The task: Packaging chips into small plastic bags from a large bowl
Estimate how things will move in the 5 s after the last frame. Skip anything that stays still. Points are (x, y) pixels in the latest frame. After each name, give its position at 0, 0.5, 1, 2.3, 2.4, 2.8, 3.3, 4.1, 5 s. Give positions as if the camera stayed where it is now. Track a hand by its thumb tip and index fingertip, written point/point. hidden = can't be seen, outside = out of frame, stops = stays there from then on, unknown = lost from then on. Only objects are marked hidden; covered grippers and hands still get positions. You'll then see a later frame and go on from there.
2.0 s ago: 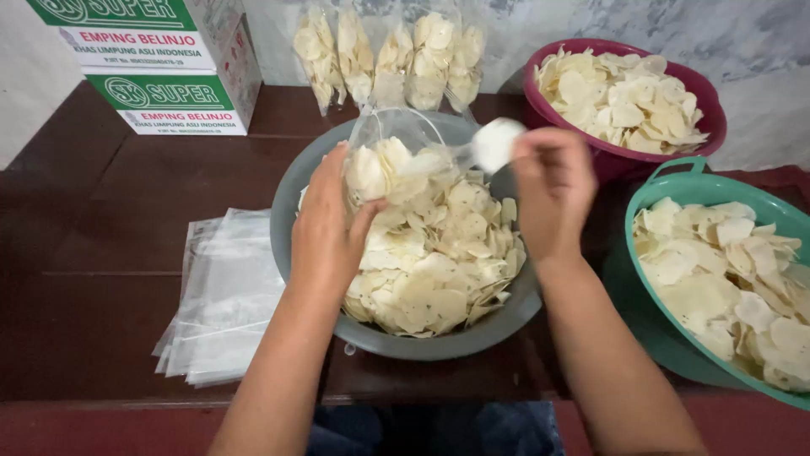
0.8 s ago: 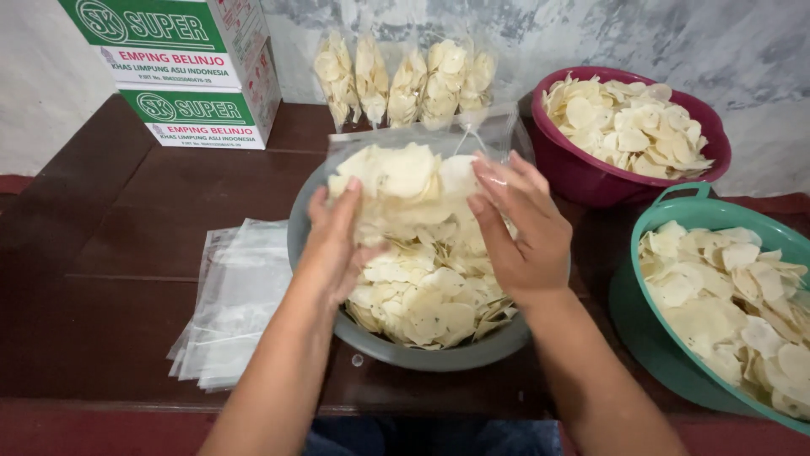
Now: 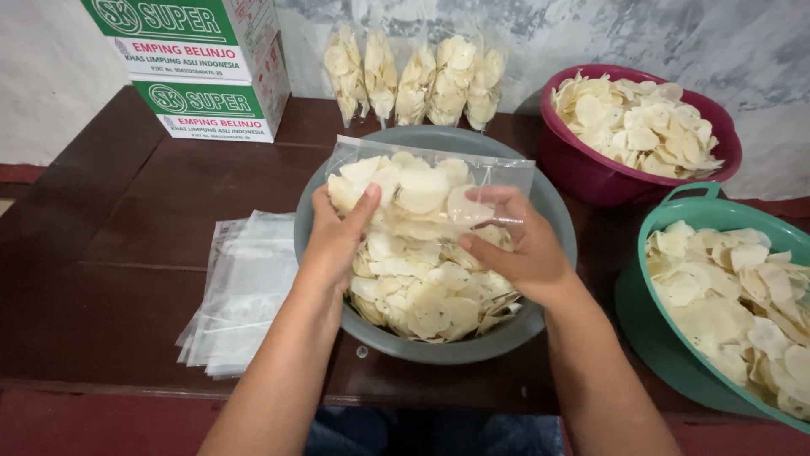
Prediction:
clear plastic bag of chips: (424, 193) (431, 191) (435, 224) (432, 236) (431, 236) (430, 239) (427, 218) stops
round pale chip: (467, 205) (490, 196) (476, 225) (436, 254) (436, 254) (430, 255) hidden hidden hidden
left hand: (379, 182)/(339, 182) (434, 230)/(333, 153) (426, 295)/(426, 194) (414, 282)/(421, 204) (414, 282)/(421, 205) (411, 282)/(421, 207) (418, 269)/(409, 193) (418, 263)/(406, 199) (431, 270)/(411, 203)
right hand: (462, 242)/(475, 190) (490, 227)/(488, 182) (469, 259)/(469, 208) (460, 266)/(457, 251) (460, 266)/(457, 249) (465, 266)/(449, 254) (461, 251)/(472, 249) (482, 262)/(470, 216) (456, 263)/(439, 222)

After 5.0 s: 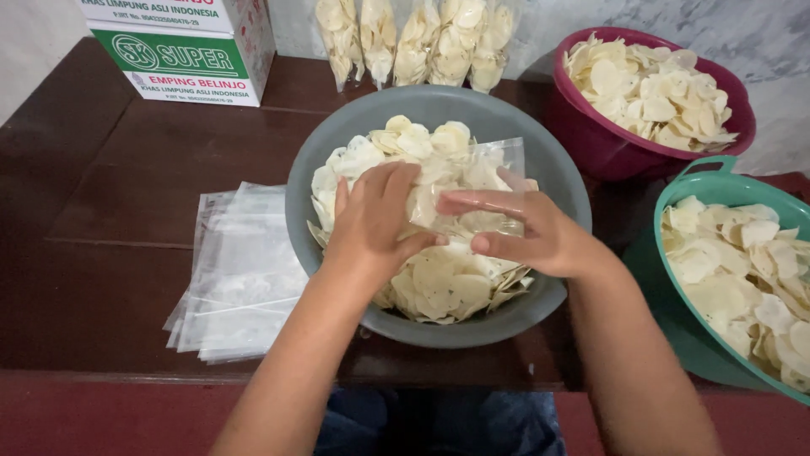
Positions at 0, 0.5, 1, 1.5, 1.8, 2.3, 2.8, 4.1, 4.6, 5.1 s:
clear plastic bag of chips: (437, 196) (436, 180) (436, 159) (438, 165) (427, 164) (438, 189) (441, 198) (442, 198) (432, 155) (431, 154)
round pale chip: hidden hidden (452, 252) (508, 191) (553, 142) (463, 181) hidden hidden hidden hidden
left hand: (438, 246)/(417, 174) (436, 229)/(408, 167) (436, 209)/(386, 145) (435, 216)/(394, 146) (433, 214)/(387, 143) (448, 249)/(420, 169) (444, 247)/(421, 172) (437, 250)/(433, 162) (425, 204)/(387, 137) (416, 188)/(394, 142)
right hand: (471, 240)/(448, 196) (483, 200)/(471, 169) (458, 270)/(445, 244) (453, 246)/(440, 219) (553, 160)/(569, 149) (519, 188)/(479, 188) (497, 195)/(484, 170) (493, 228)/(464, 192) (513, 171)/(497, 177) (517, 174)/(507, 161)

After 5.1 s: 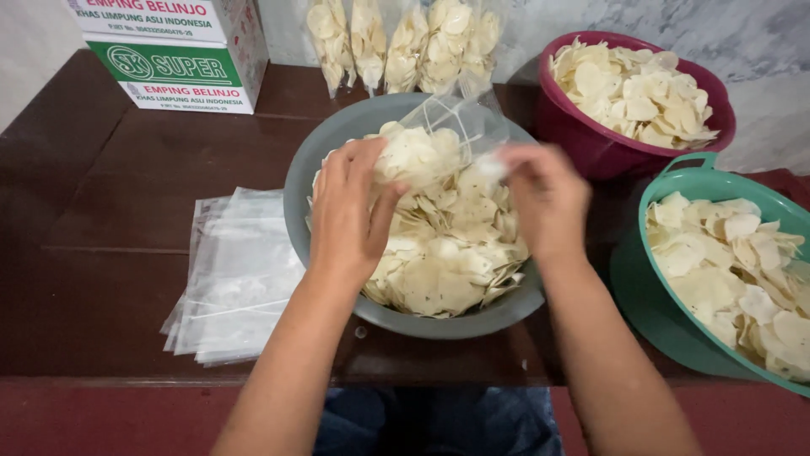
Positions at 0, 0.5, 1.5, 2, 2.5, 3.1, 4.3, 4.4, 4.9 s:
clear plastic bag of chips: (420, 152) (419, 167) (427, 203) (426, 204) (427, 210) (428, 212) (427, 165) (423, 162) (418, 170)
small white chip: (491, 166) (507, 161) (440, 191) (438, 187) hidden hidden hidden hidden hidden
left hand: (407, 186)/(384, 141) (417, 197)/(392, 155) (430, 237)/(420, 180) (422, 244)/(418, 177) (423, 253)/(419, 175) (421, 254)/(423, 177) (423, 208)/(381, 138) (424, 207)/(381, 143) (427, 203)/(401, 149)
right hand: (508, 170)/(497, 157) (526, 169)/(536, 160) (466, 204)/(462, 195) (469, 201)/(463, 183) (473, 211)/(451, 190) (481, 237)/(448, 212) (452, 253)/(440, 239) (457, 245)/(445, 241) (557, 153)/(583, 147)

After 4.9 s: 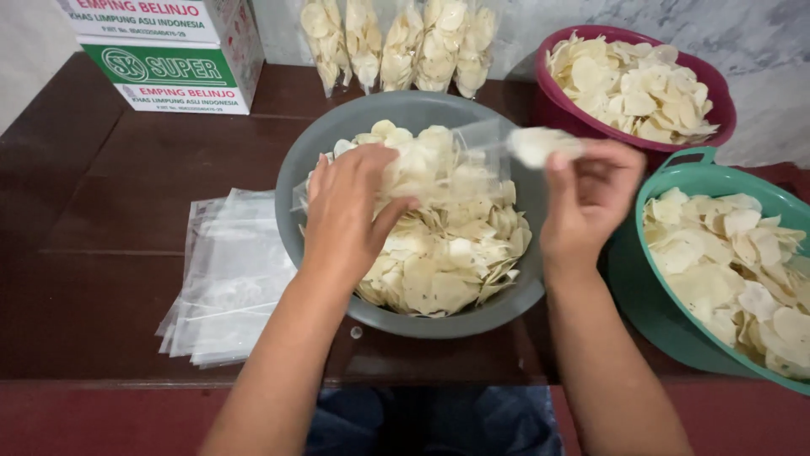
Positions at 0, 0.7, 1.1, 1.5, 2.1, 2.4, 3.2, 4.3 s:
clear plastic bag of chips: (411, 171) (430, 172) (424, 182) (424, 192) (420, 190) (419, 191) (409, 163) (410, 165)
round pale chip: (543, 147) (467, 182) (463, 180) (439, 191) (423, 188) (419, 188) hidden hidden
left hand: (421, 204)/(395, 151) (428, 179)/(405, 146) (415, 236)/(408, 146) (417, 242)/(419, 157) (416, 237)/(412, 151) (424, 240)/(417, 152) (424, 212)/(384, 127) (427, 217)/(388, 130)
right hand: (549, 152)/(575, 146) (496, 192)/(487, 178) (490, 194)/(497, 180) (466, 213)/(468, 202) (479, 213)/(457, 197) (472, 213)/(447, 188) (512, 173)/(504, 164) (438, 291)/(432, 235)

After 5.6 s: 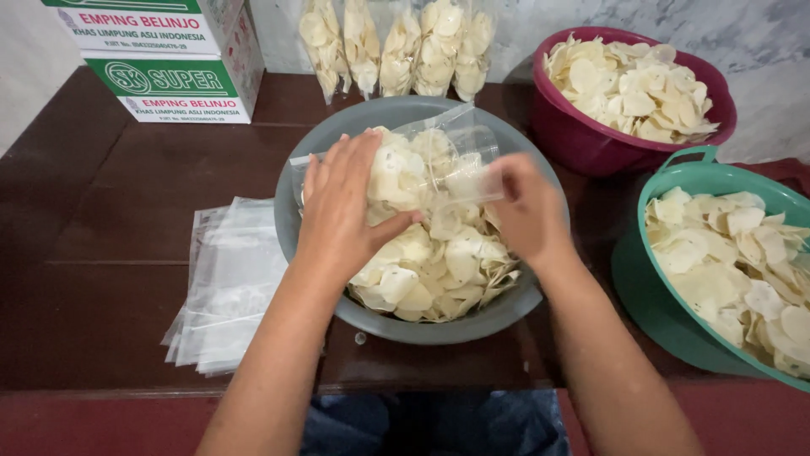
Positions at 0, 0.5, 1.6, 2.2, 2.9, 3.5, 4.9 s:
clear plastic bag of chips: (408, 167) (412, 189) (421, 207) (416, 192) (419, 200) (417, 200) (411, 190)
round pale chip: (471, 180) (454, 204) (426, 230) hidden hidden hidden hidden
left hand: (424, 219)/(379, 135) (431, 240)/(407, 153) (417, 260)/(421, 167) (420, 238)/(415, 168) (403, 248)/(421, 173) (404, 244)/(416, 171) (408, 232)/(404, 156)
right hand: (487, 190)/(489, 169) (478, 210)/(475, 186) (452, 233)/(446, 223) (467, 233)/(430, 219) (462, 262)/(419, 210) (459, 258)/(424, 188) (527, 164)/(560, 167)

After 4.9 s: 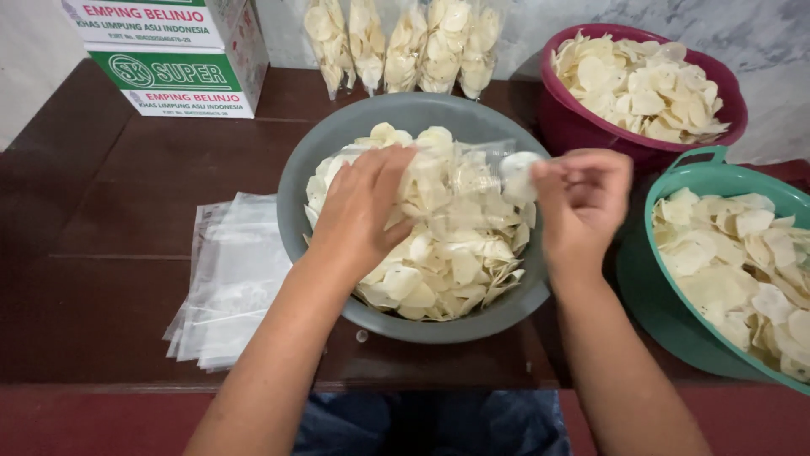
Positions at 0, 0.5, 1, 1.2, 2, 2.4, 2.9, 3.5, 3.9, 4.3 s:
clear plastic bag of chips: (418, 186) (423, 184) (419, 178) (417, 175) (408, 162) (404, 159) (413, 167) (413, 178) (410, 148) (411, 149)
small white chip: (520, 175) (494, 190) (452, 197) hidden hidden hidden hidden hidden hidden hidden
small bunch of pale chips: hidden hidden hidden hidden (415, 295) (452, 225) (559, 153) (496, 184) hidden hidden
left hand: (414, 228)/(411, 152) (420, 213)/(413, 150) (423, 201)/(407, 161) (415, 195)/(398, 152) (408, 184)/(387, 139) (405, 180)/(383, 137) (411, 188)/(395, 146) (413, 198)/(403, 155) (384, 168)/(366, 128) (383, 170)/(367, 126)
right hand: (537, 161)/(570, 165) (514, 207)/(491, 169) (494, 209)/(462, 194) (536, 198)/(500, 184) (431, 293)/(406, 273) (448, 233)/(451, 229) (551, 158)/(541, 158) (516, 190)/(497, 172) (510, 192)/(502, 189) (455, 266)/(441, 236)

